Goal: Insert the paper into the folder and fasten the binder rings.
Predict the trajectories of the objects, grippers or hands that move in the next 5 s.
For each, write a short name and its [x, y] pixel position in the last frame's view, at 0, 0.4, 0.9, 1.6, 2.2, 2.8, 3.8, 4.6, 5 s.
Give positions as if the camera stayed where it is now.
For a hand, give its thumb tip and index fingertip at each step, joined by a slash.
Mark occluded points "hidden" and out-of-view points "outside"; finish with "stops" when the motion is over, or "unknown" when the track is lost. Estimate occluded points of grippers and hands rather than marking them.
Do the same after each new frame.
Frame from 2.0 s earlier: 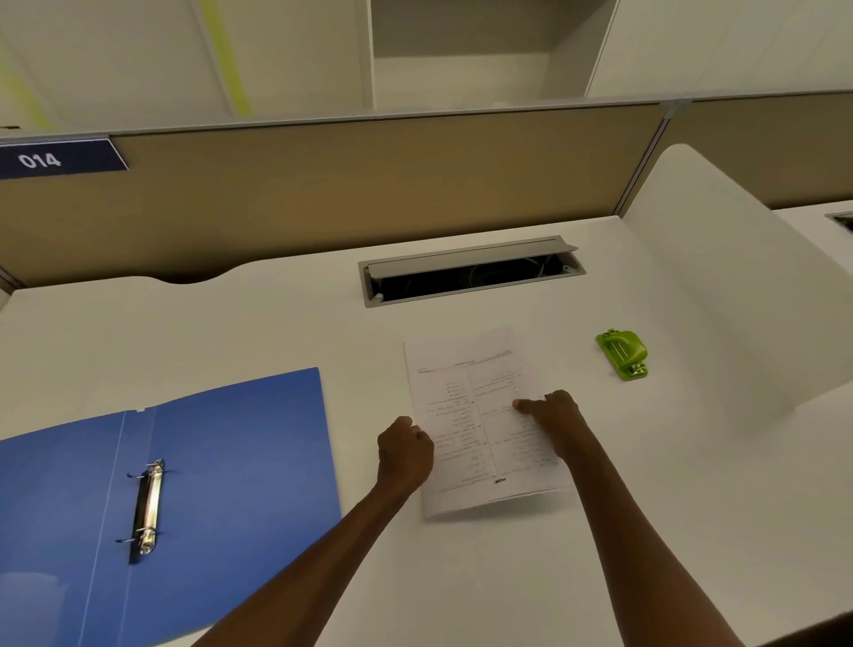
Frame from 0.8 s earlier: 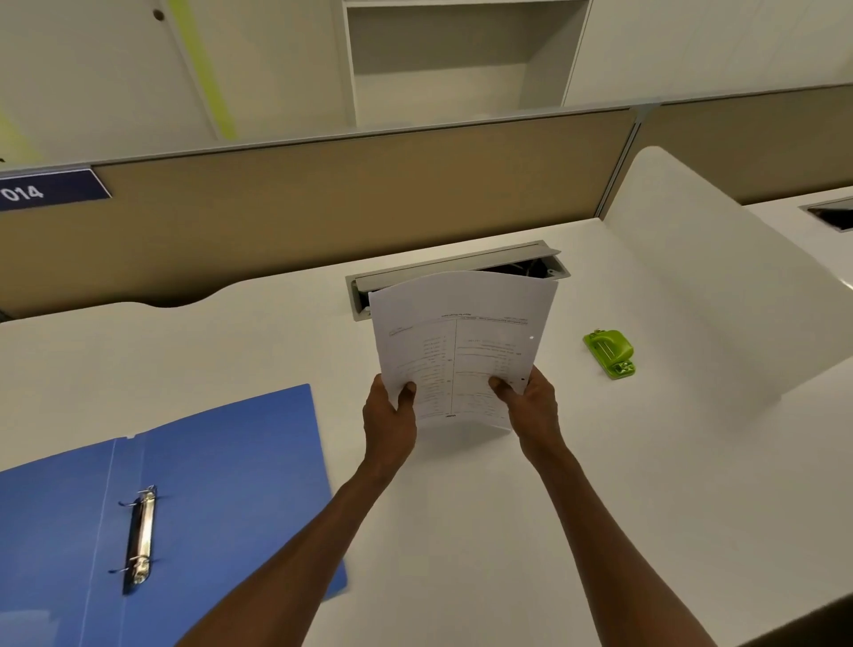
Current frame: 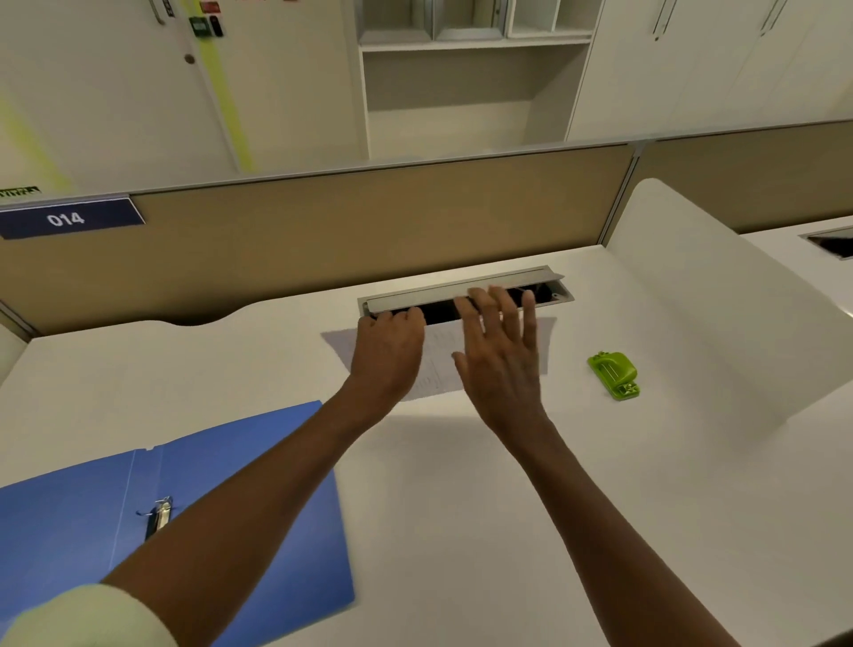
stack of printed paper sheets: [439, 354] [453, 374] [467, 343] [474, 371] [421, 374] [295, 465] [235, 497] [253, 497] [253, 507]
left hand: [422, 344]/[415, 324] [427, 326]/[437, 279] [396, 355]/[398, 352] [402, 393]/[407, 394] [350, 396]/[358, 393] [209, 489]/[219, 489] [142, 506]/[149, 516] [166, 546]/[162, 529] [154, 551]/[149, 539]
right hand: [461, 350]/[467, 297] [458, 345]/[471, 346] [504, 360]/[511, 348] [504, 398]/[512, 382] [465, 376]/[474, 370] [330, 452]/[338, 442] [260, 481]/[272, 468] [274, 476]/[288, 462] [283, 485]/[297, 470]

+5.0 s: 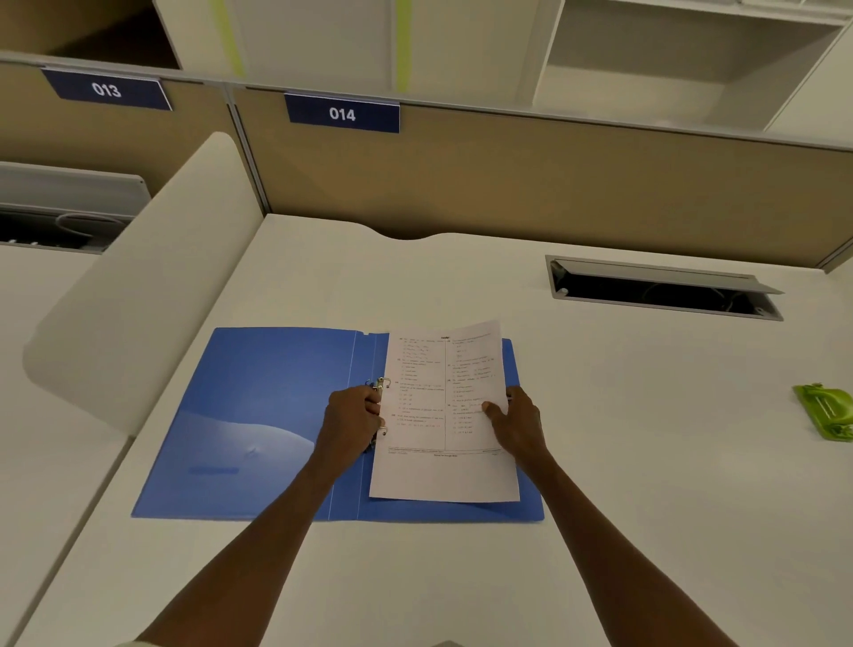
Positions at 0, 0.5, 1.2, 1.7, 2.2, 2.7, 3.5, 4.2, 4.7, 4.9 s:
black binder clamp bar: [371, 417] [371, 417] [371, 417] [371, 417] [371, 417] [371, 417] [371, 406] [385, 412] stops
left hand: [379, 417]/[376, 406] [349, 417]/[353, 414] [356, 425]/[362, 422] [355, 425]/[360, 424] [361, 423]/[362, 424] [370, 432]/[361, 434] [374, 430]/[365, 434] [396, 439]/[380, 427] [389, 443]/[379, 425] [384, 442]/[377, 430]
right hand: [487, 402]/[497, 393] [503, 414]/[512, 400] [391, 421]/[390, 422] [388, 427]/[389, 429] [383, 427]/[391, 434] [395, 419]/[392, 420] [387, 390]/[371, 376] [409, 386]/[392, 373] [411, 399]/[387, 378] [409, 404]/[386, 376]

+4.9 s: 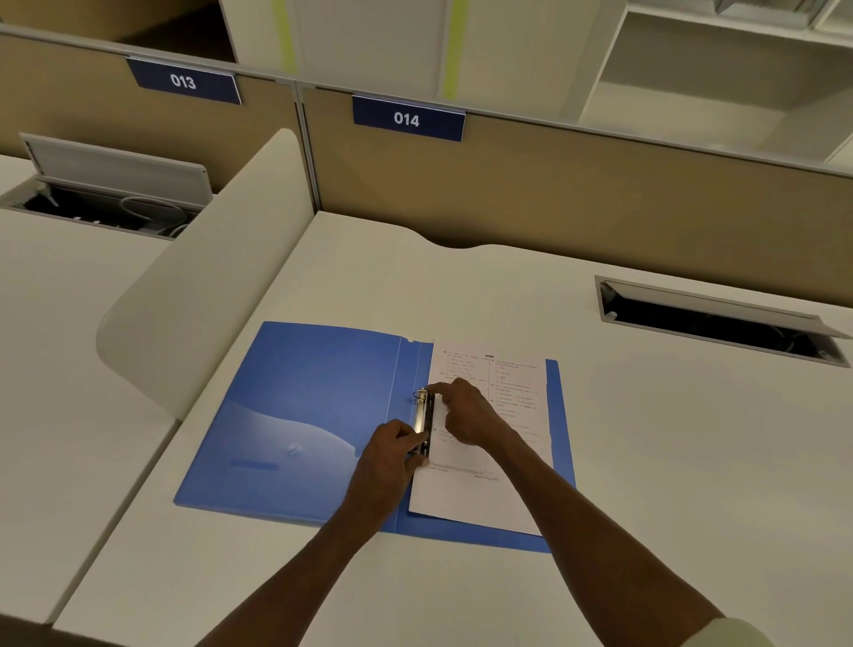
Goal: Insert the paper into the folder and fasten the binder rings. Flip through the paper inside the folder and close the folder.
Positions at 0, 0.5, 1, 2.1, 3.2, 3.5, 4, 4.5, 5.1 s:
left hand: [424, 453]/[417, 440] [421, 442]/[419, 444] [418, 442]/[416, 441] [422, 445]/[419, 433] [437, 471]/[421, 431] [430, 481]/[407, 440] [433, 486]/[414, 447] [489, 453]/[476, 462] [497, 438]/[499, 430]
right hand: [451, 417]/[428, 386] [449, 420]/[429, 389] [444, 423]/[430, 391] [447, 412]/[436, 389] [472, 448]/[502, 436] [495, 476]/[548, 470] [506, 479]/[556, 469] [526, 475]/[525, 438] [483, 464]/[499, 433]

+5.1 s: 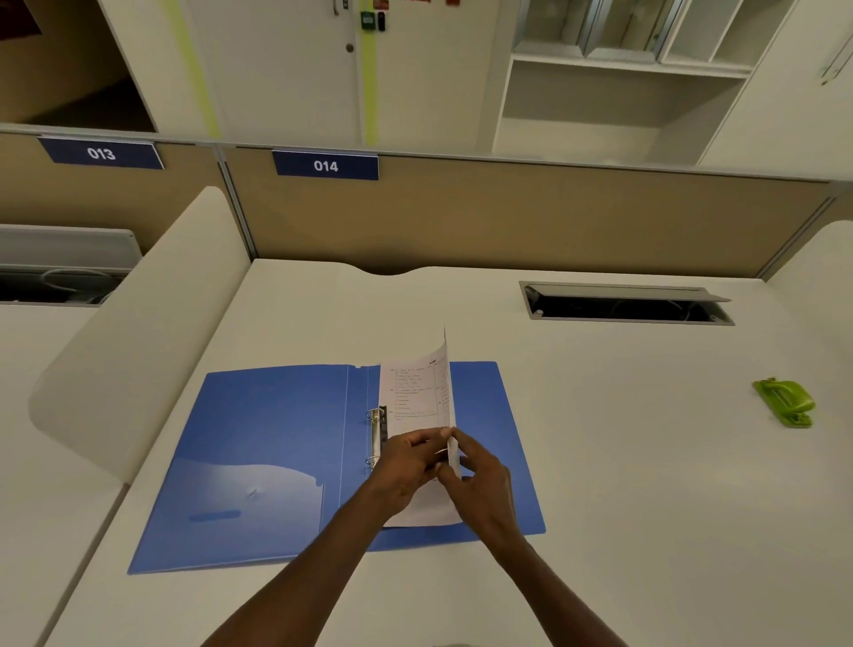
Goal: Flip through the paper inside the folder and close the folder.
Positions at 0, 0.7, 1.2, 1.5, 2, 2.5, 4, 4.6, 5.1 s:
stack of printed paper sheets: [421, 414] [431, 426] [385, 435] [388, 438] [397, 433] [388, 431] [378, 437] [380, 439] [376, 431]
left hand: [445, 434]/[447, 427] [433, 432]/[423, 422] [257, 439]/[251, 431] [285, 422]/[267, 434] [431, 494]/[382, 420] [345, 451]/[310, 460] [435, 431]/[438, 427] [420, 428]/[410, 420] [297, 411]/[277, 399]
right hand: [436, 459]/[447, 429] [446, 453]/[461, 428] [465, 457]/[469, 435] [460, 458]/[466, 432] [462, 457]/[466, 427] [460, 456]/[463, 427] [432, 450]/[440, 425] [430, 450]/[448, 425] [440, 451]/[450, 426]

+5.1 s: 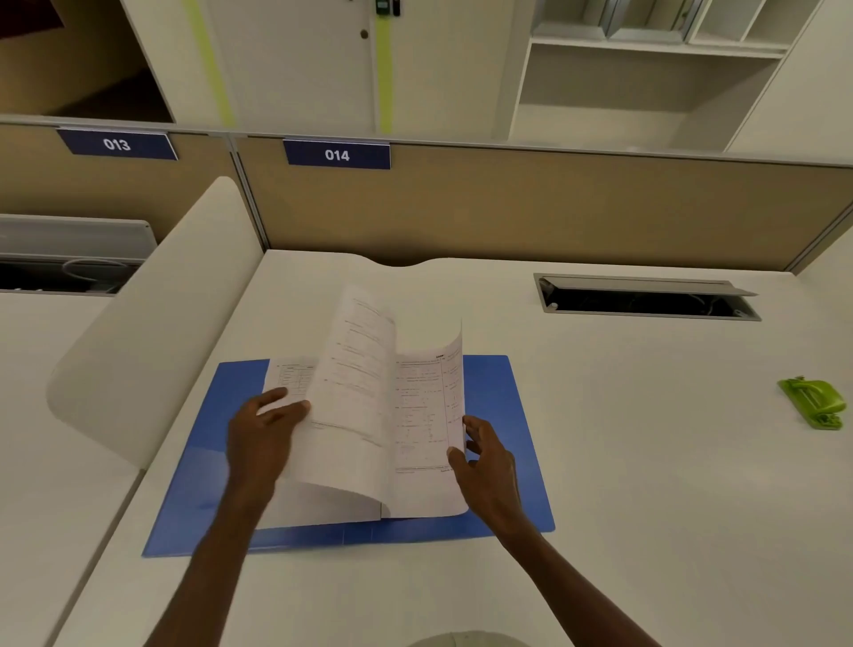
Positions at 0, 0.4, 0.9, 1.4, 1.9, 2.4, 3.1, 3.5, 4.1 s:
stack of printed paper sheets: [384, 424] [367, 437] [365, 436] [370, 433] [372, 433] [387, 433] [379, 438] [381, 438] [366, 436]
left hand: [306, 403]/[287, 390] [236, 450]/[220, 443] [406, 418]/[406, 416] [436, 430]/[438, 426] [416, 417]/[405, 408] [434, 437]/[432, 425] [233, 452]/[218, 443] [347, 440]/[341, 430] [468, 453]/[458, 452]
right hand: [448, 446]/[459, 421] [449, 450]/[460, 424] [429, 448]/[447, 418] [435, 443]/[443, 418] [452, 441]/[473, 416] [456, 449]/[482, 431] [496, 473]/[506, 475] [499, 459]/[504, 472] [497, 425]/[458, 435]

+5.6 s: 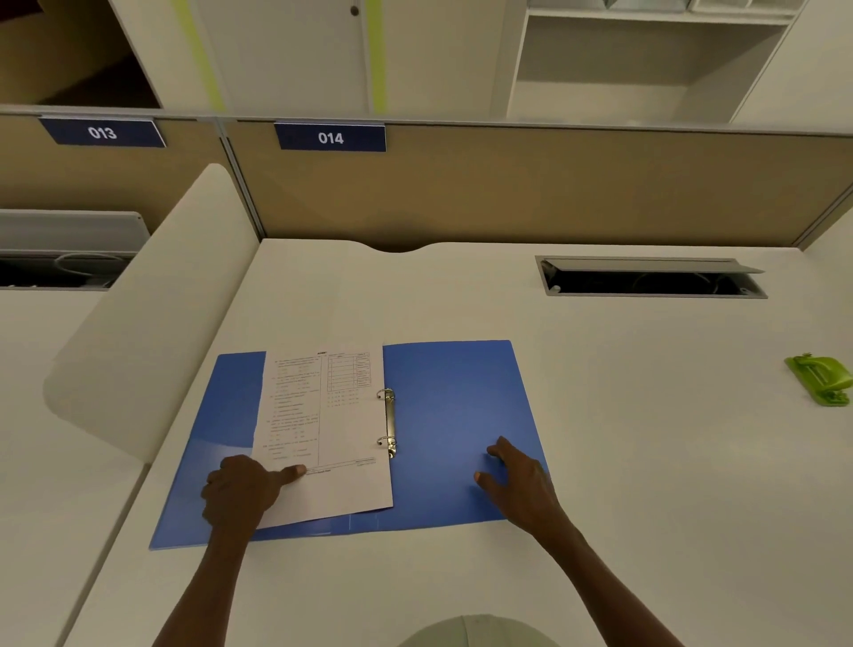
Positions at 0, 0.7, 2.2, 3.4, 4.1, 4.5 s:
stack of printed paper sheets: [321, 434] [326, 427] [452, 419] stops
black binder clamp bar: hidden hidden [382, 409] [397, 415] stops
left hand: [300, 467]/[249, 483] [327, 458]/[259, 466] [379, 420]/[380, 421] [395, 409]/[389, 404] [412, 457]/[396, 429] [408, 466]/[392, 432]
right hand: [477, 473]/[489, 451] [470, 484]/[487, 445] [508, 438]/[514, 430] [487, 463]/[500, 435] [407, 440]/[411, 429] [398, 445]/[407, 440]

